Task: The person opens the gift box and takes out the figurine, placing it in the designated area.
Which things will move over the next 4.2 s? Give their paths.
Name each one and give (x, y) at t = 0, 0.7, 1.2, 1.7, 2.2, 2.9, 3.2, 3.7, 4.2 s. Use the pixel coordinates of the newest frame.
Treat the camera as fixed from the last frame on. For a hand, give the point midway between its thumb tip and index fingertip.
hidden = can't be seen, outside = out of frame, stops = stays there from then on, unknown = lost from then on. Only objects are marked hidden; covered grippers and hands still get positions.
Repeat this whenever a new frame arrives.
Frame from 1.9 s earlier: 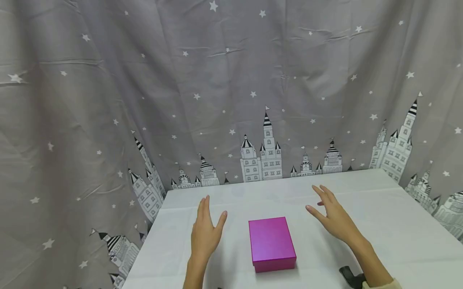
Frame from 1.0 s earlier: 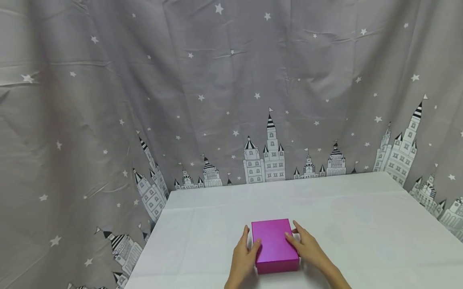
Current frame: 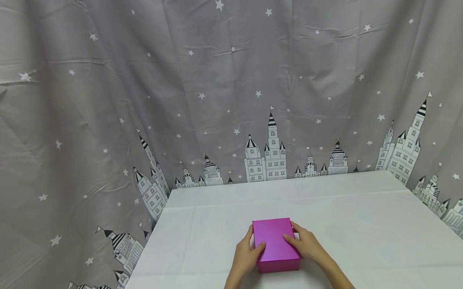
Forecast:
magenta box lid: (276, 241) (277, 241) (276, 241) (277, 236) (271, 227) (267, 212) (267, 206) (265, 202) (261, 204)
left hand: (249, 232) (249, 232) (249, 232) (250, 227) (244, 219) (245, 215) (246, 215) (245, 216) (240, 222)
right hand: (278, 227) (278, 227) (278, 227) (278, 223) (274, 212) (269, 210) (267, 209) (268, 209) (266, 214)

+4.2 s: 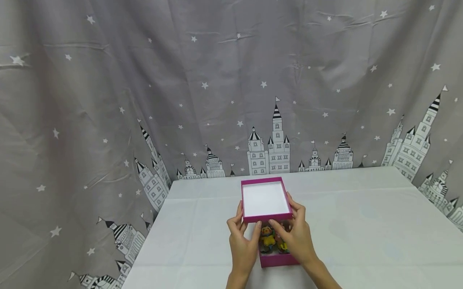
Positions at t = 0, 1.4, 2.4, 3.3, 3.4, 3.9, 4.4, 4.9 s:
magenta box lid: (265, 200) (222, 235) (222, 243) stops
left hand: (243, 217) (196, 242) (199, 253) (200, 258) (200, 258) (203, 252) (237, 230) (258, 235)
right hand: (270, 210) (224, 242) (225, 259) (226, 262) (227, 262) (228, 268) (248, 260) (281, 234)

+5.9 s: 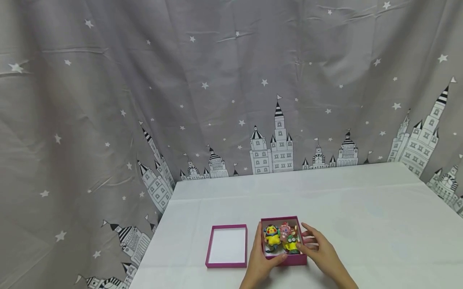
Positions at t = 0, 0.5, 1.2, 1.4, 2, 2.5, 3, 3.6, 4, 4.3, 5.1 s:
small pink and green figurine: (285, 230) (285, 230) (285, 230) (285, 230) (285, 230) (296, 219) (323, 214) (326, 227) stops
right hand: (289, 232) (278, 228) (274, 231) (275, 231) (275, 232) (287, 219) (313, 213) (316, 227) (317, 226) (310, 220) (284, 241)

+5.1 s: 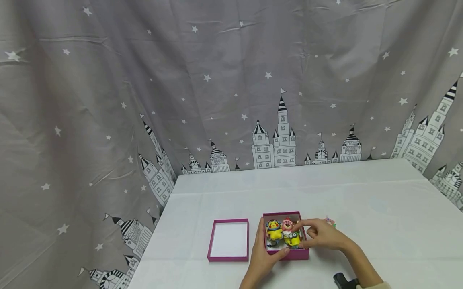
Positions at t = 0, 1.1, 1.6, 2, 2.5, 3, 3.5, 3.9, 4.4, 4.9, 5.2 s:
yellow minion figurine: (294, 240) (295, 240) (294, 239) (295, 235) (294, 235) (296, 230) (333, 214) (349, 219) stops
right hand: (286, 237) (286, 238) (285, 238) (286, 235) (285, 233) (289, 228) (327, 213) (343, 216) (342, 218) (344, 217) (345, 215)

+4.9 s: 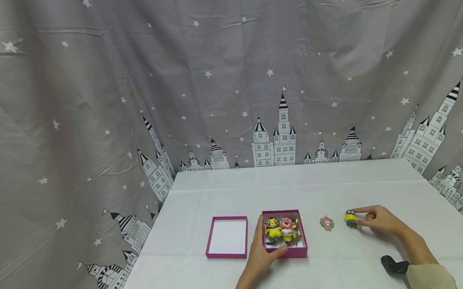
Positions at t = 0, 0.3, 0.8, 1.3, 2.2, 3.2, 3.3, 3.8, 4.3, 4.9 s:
yellow Pikachu figurine with blue hood: (273, 230) (273, 230) (273, 230) (273, 230) (273, 229) (279, 231) (281, 230) (310, 209) (355, 202) (380, 213)
right hand: (343, 216) (344, 214) (339, 199) (288, 209) (263, 227) (269, 228) (271, 226) (300, 207) (345, 199) (369, 208)

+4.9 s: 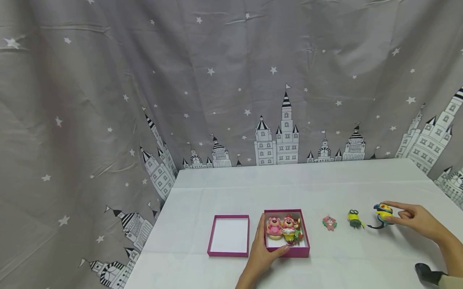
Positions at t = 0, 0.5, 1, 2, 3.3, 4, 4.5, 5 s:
right hand: (372, 208) (372, 212) (370, 211) (375, 214) (301, 208) (280, 227) stops

